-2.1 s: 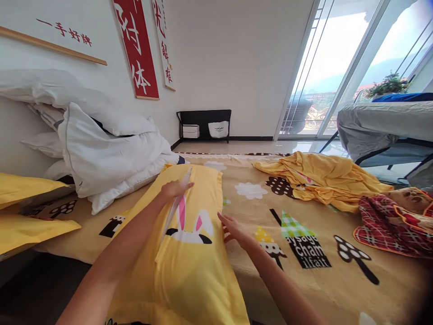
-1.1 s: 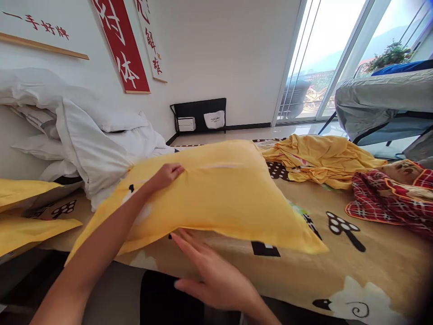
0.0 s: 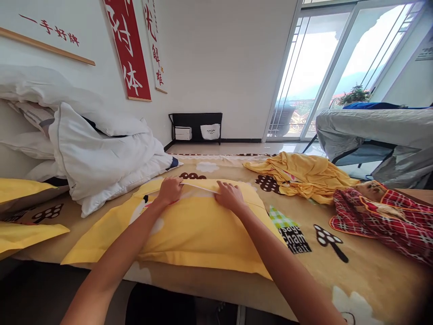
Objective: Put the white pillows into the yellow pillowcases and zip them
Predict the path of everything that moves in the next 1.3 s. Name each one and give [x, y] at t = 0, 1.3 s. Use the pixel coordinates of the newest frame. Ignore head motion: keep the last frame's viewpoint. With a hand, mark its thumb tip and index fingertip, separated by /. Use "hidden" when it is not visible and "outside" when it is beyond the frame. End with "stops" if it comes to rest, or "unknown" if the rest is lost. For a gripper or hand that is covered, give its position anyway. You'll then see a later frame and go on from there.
right hand: [220, 193]/[220, 186] [245, 200]/[237, 200]

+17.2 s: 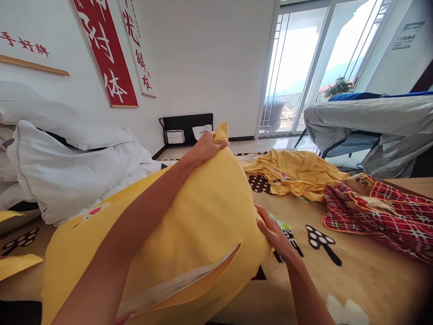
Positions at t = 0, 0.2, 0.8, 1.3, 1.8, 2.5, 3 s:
pillow in yellow rabbit-print pillowcase: [166, 244] [162, 239] [162, 231] [163, 231] [160, 230] [159, 230] [165, 254]
left hand: [229, 143]/[223, 146] [224, 137]/[218, 138] [208, 128]/[200, 131] [206, 129]/[202, 129] [205, 117]/[196, 123] [181, 113]/[178, 121] [200, 220]/[206, 206]
right hand: [253, 219]/[247, 208] [260, 223]/[251, 225] [262, 226]/[260, 226] [267, 235]/[263, 229] [271, 226]/[268, 221] [272, 217]/[267, 213] [268, 229]/[270, 219]

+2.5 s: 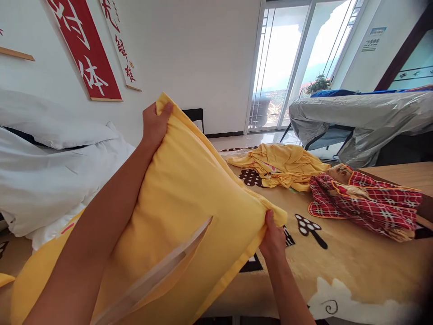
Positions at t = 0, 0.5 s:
pillow in yellow rabbit-print pillowcase: [156, 233] [162, 256]
left hand: [173, 104]/[170, 114] [197, 218]/[203, 203]
right hand: [268, 210]/[263, 206] [263, 221]/[265, 211]

